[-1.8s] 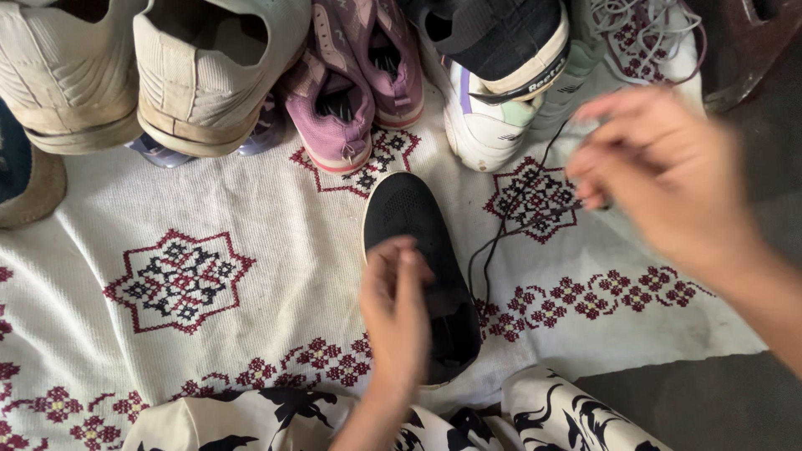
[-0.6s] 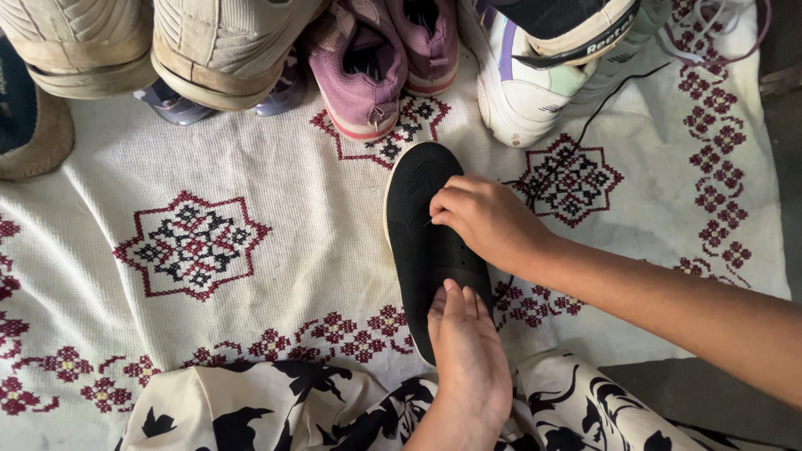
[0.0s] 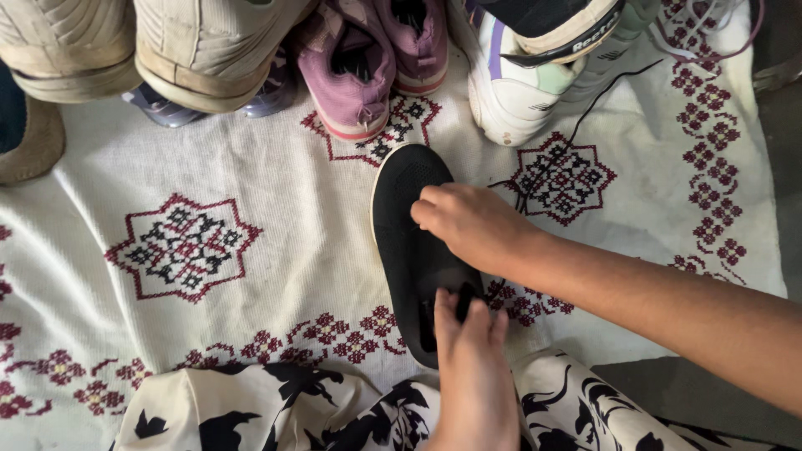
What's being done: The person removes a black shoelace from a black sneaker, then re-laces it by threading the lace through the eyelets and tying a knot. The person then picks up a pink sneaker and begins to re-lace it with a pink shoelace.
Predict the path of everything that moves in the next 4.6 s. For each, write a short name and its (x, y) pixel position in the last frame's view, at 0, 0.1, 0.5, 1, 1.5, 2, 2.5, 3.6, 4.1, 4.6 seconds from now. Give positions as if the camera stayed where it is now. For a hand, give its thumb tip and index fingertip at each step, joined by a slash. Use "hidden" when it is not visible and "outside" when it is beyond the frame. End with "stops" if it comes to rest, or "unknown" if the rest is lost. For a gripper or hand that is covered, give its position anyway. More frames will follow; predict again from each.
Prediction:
black shoelace: (526, 192) (522, 194) (527, 192) (524, 192) (524, 195) (521, 199) (520, 202) (417, 232) (411, 210) (416, 206)
left hand: (469, 303)/(444, 287) (484, 317)/(441, 277) (402, 251)/(392, 220) (414, 258)/(387, 221) (401, 254)/(387, 229) (403, 254)/(390, 232) (416, 252)/(402, 233) (283, 212)/(291, 211) (319, 197)/(338, 206) (117, 246)/(140, 246)
right hand: (432, 223)/(429, 221) (430, 225)/(427, 221) (427, 221)/(423, 221) (434, 218)/(432, 219) (431, 225)/(430, 223) (437, 233)/(433, 232) (428, 225)/(424, 221) (431, 249)/(431, 222) (478, 175)/(476, 176) (724, 94)/(721, 94)

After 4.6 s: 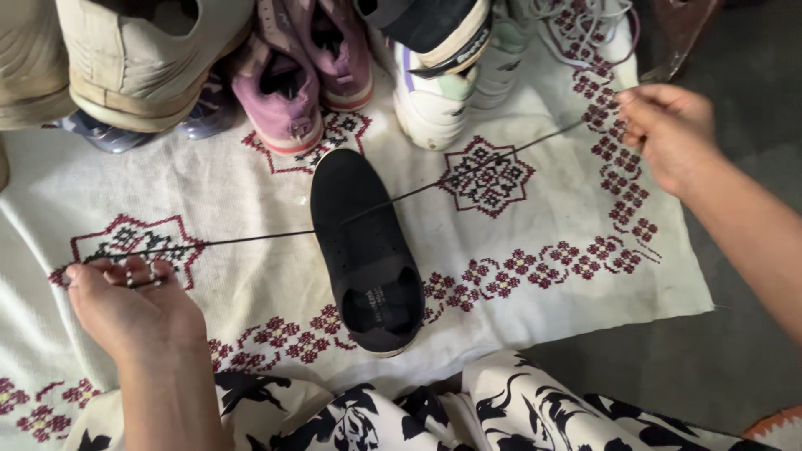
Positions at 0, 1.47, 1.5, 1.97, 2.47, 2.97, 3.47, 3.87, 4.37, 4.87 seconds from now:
black sneaker with white sole: (366, 251) (366, 251) (366, 251) (366, 251) (366, 251) (364, 245) (374, 247) (378, 257) stops
black shoelace: (363, 213) (362, 206) (361, 206) (339, 229) (283, 235) (270, 242) stops
left hand: (75, 268)/(98, 267) (325, 221)/(337, 238) (310, 216)/(324, 234) (376, 209)/(384, 213) (33, 188)/(40, 177) (379, 217)/(374, 219) (373, 219)/(372, 213) (378, 221)/(376, 217) (373, 233)/(379, 215) (371, 234)/(383, 216)
right hand: (622, 100)/(621, 101) (462, 156)/(448, 147) (465, 144)/(454, 135) (390, 195)/(392, 190) (413, 271)/(400, 225) (391, 311)/(388, 302) (406, 255)/(390, 262) (412, 253)/(396, 259) (406, 264)/(403, 271) (408, 264)/(400, 266)

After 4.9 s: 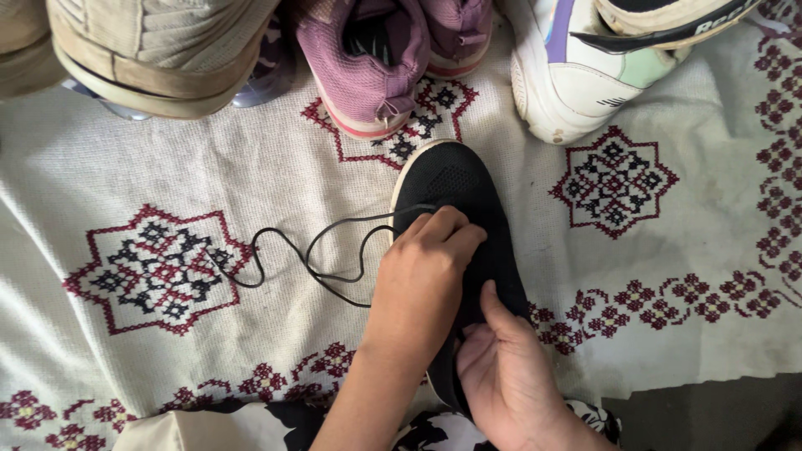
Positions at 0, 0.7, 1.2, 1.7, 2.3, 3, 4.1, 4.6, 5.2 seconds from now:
black sneaker with white sole: (461, 272) (422, 278) (418, 286) (398, 287) (381, 284) (383, 286) (384, 282) (377, 285) (382, 305)
black shoelace: (331, 253) (285, 233) (285, 239) (252, 240) (244, 245) (250, 242) (242, 244) (248, 242) (248, 239)
left hand: (458, 256)/(477, 234) (409, 245)/(404, 241) (399, 244)/(404, 241) (364, 255)/(361, 260) (356, 269)/(339, 265) (359, 265)/(343, 262) (358, 265)/(370, 237) (364, 257)/(367, 239) (367, 257)/(372, 237)
right hand: (494, 286)/(479, 282) (438, 302)/(423, 286) (435, 291)/(426, 276) (401, 311)/(385, 288) (389, 309)/(375, 293) (393, 306)/(374, 294) (395, 301)/(378, 297) (409, 304)/(394, 298) (391, 251)/(391, 234)

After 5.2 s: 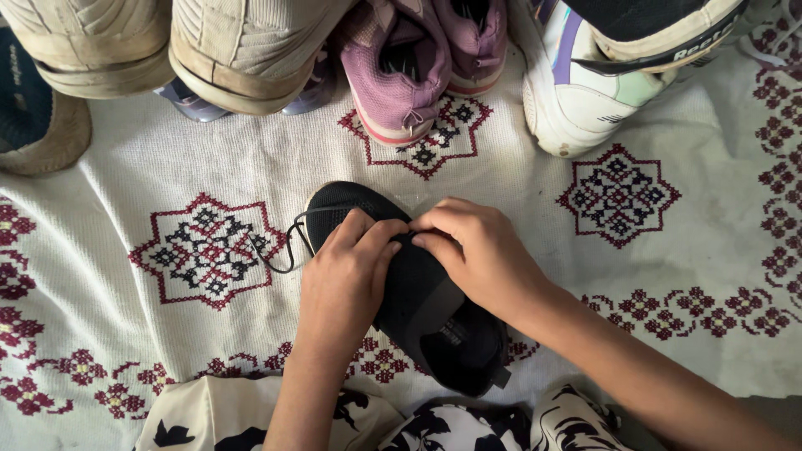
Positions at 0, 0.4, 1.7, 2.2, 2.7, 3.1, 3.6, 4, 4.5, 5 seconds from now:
black sneaker with white sole: (409, 288) (406, 287) (414, 273) (411, 272) (411, 272) (413, 269) (424, 282) (429, 275) stops
black shoelace: (302, 223) (299, 221) (402, 235) (405, 222) (407, 239) (385, 251) (387, 237) (385, 227) stops
left hand: (398, 243)/(403, 227) (397, 242)/(402, 223) (326, 258)/(313, 265) (198, 260)/(196, 274) (224, 240)/(200, 233) (445, 346)/(349, 246) (378, 328)/(369, 266) (429, 318)/(387, 263) (400, 296)/(387, 264) (395, 295)/(390, 259)
right hand: (419, 239)/(419, 225) (418, 228)/(423, 224) (683, 44)/(696, 52) unknown

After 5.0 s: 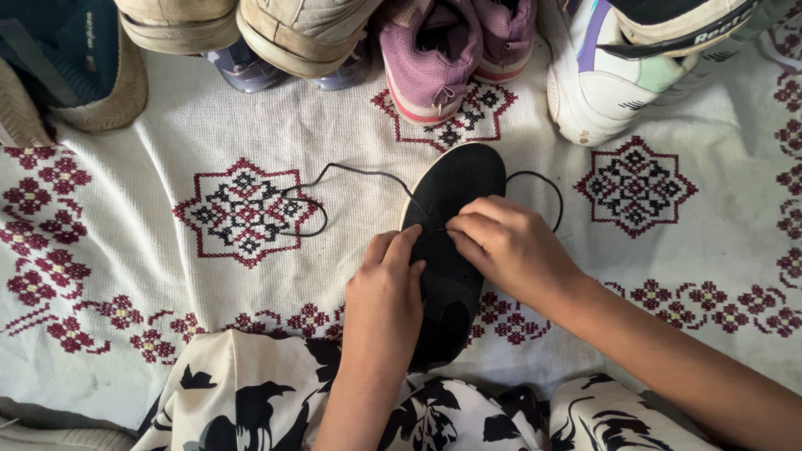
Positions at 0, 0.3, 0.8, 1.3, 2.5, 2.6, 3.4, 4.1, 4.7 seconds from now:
black shoelace: (415, 202) (415, 203) (419, 208) (420, 212) (394, 202) (385, 186) (387, 184) (378, 213) (349, 188)
left hand: (417, 263)/(415, 229) (417, 262)/(417, 233) (423, 262)/(424, 239) (433, 264)/(430, 241) (369, 228)/(361, 222) (411, 235)/(393, 234) (419, 248)/(398, 252) (261, 205)/(285, 225) (426, 244)/(412, 222)
right hand: (454, 238)/(455, 228) (447, 238)/(446, 228) (453, 233)/(452, 231) (451, 237)/(453, 233) (439, 265)/(485, 191) stops

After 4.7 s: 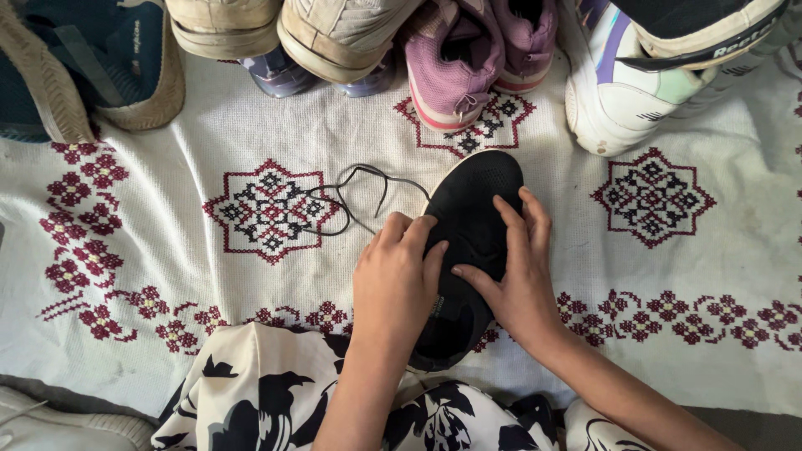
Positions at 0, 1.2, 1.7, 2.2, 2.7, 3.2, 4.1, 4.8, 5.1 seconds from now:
black sneaker with white sole: (464, 257) (428, 227) (423, 227) stops
black shoelace: (370, 190) (344, 189) (364, 202) (334, 266) (338, 262) (323, 251) (325, 244) stops
left hand: (441, 246)/(429, 225) (376, 211)/(344, 181) (350, 193)/(354, 159) (195, 197)/(184, 174) (60, 209)/(45, 178) (440, 221)/(437, 214) (425, 219)/(419, 221) (421, 231)/(417, 226) (420, 229)/(416, 222)
right hand: (458, 268)/(502, 199) (485, 248)/(456, 198) (451, 263)/(400, 218) (402, 311)/(402, 307) (409, 339)/(398, 311) (476, 286)/(453, 276) (455, 225)/(431, 220) stops

